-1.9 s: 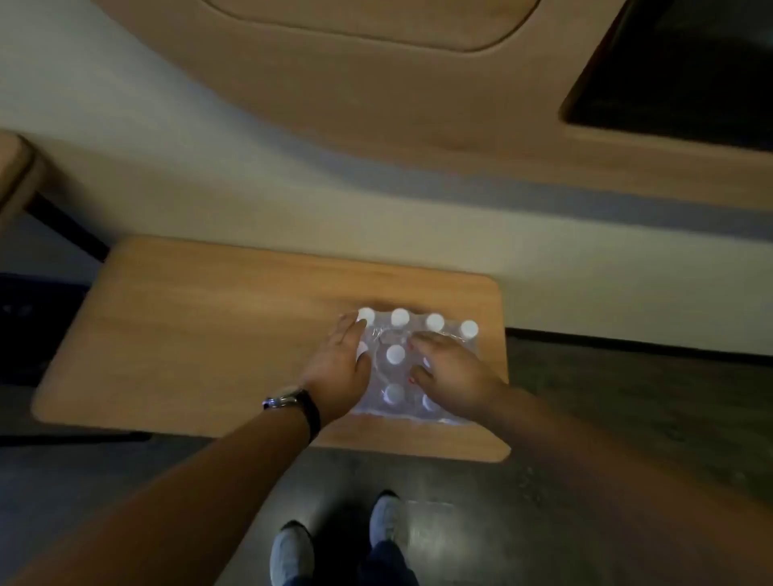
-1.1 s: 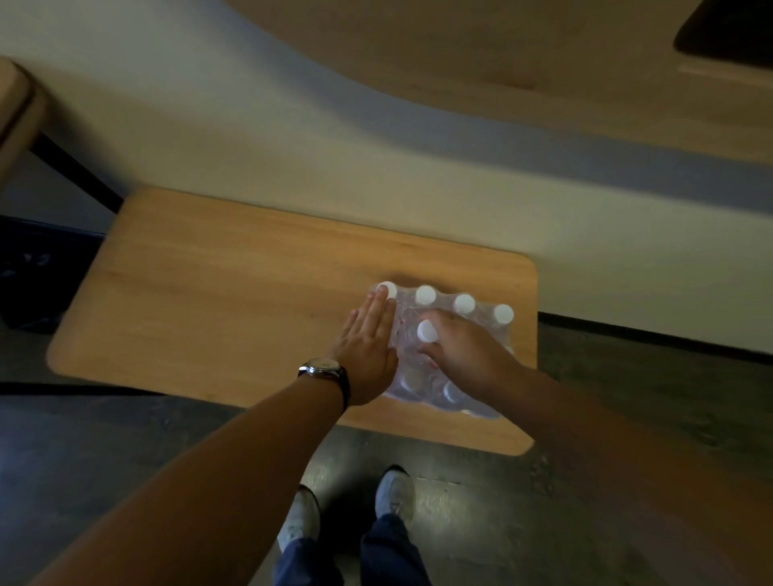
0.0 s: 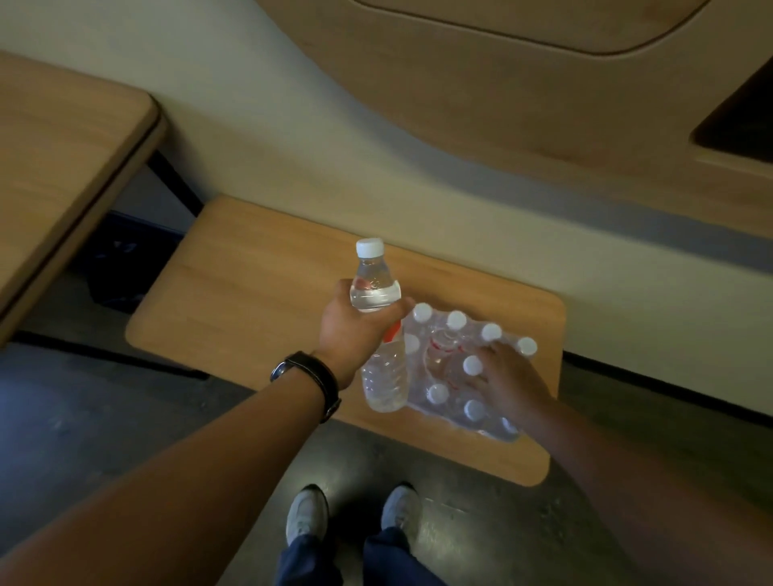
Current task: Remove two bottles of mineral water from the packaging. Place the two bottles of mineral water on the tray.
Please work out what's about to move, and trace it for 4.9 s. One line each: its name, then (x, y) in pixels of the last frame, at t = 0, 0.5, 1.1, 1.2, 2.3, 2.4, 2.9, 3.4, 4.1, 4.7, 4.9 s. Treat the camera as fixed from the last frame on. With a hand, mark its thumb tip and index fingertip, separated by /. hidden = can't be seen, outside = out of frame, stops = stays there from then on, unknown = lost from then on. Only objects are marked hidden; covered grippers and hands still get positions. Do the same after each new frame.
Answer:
red-label water bottle with white cap: (379, 332) (261, 314) outside hidden hidden hidden outside outside outside outside outside
red-label water bottle with white cap: (467, 376) (389, 324) hidden hidden hidden hidden outside outside outside outside outside
left hand: (407, 303)/(378, 288) (238, 232)/(228, 238) unknown
right hand: (465, 373)/(463, 342) (385, 208)/(380, 222) unknown

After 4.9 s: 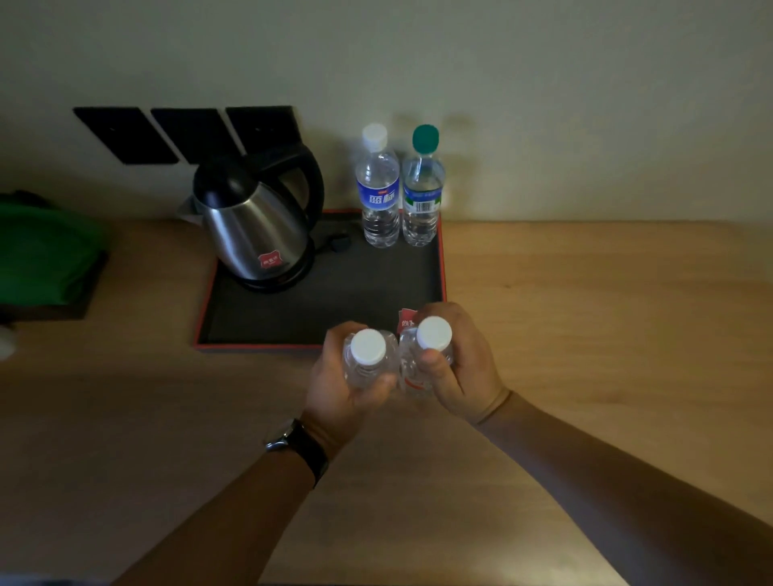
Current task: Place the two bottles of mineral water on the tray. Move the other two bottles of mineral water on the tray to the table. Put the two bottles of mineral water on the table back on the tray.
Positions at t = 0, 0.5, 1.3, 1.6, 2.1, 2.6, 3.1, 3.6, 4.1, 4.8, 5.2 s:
blue-label water bottle with white cap: (378, 191) (378, 191) (381, 190) (380, 192) (391, 194) (660, 282) outside outside stops
water bottle with green cap: (422, 191) (422, 191) (421, 192) (421, 193) (441, 205) (743, 322) outside outside outside stops
left hand: (392, 365)/(364, 327) (378, 357)/(371, 315) (407, 167)/(371, 142) (405, 169)/(380, 163) (418, 135)/(403, 138) outside/(758, 242) outside outside outside (414, 336)/(386, 280) (403, 377)/(378, 316)
right hand: (426, 330)/(417, 319) (435, 332)/(417, 313) (400, 172)/(426, 147) (396, 183)/(419, 150) (414, 146)/(444, 112) outside outside outside outside (409, 394)/(442, 312) (389, 382)/(412, 345)

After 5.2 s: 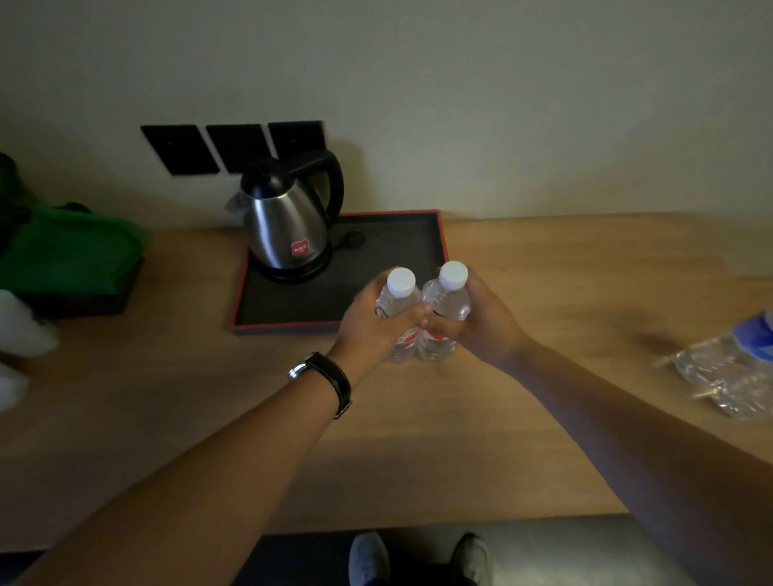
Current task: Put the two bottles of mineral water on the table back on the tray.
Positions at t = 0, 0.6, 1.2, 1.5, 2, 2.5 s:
red-label water bottle with white cap: (399, 321) (386, 292) (384, 197) (389, 195) stops
red-label water bottle with white cap: (443, 317) (432, 290) (421, 194) (423, 187) stops
left hand: (430, 309)/(403, 272) (404, 248)/(395, 248) (403, 155)/(393, 150) (406, 168)/(392, 154) (399, 172)/(381, 159) (408, 174)/(385, 153)
right hand: (417, 320)/(434, 291) (407, 281)/(419, 247) (401, 175)/(411, 145) (407, 175)/(417, 157) (404, 183)/(414, 156) (406, 180)/(426, 146)

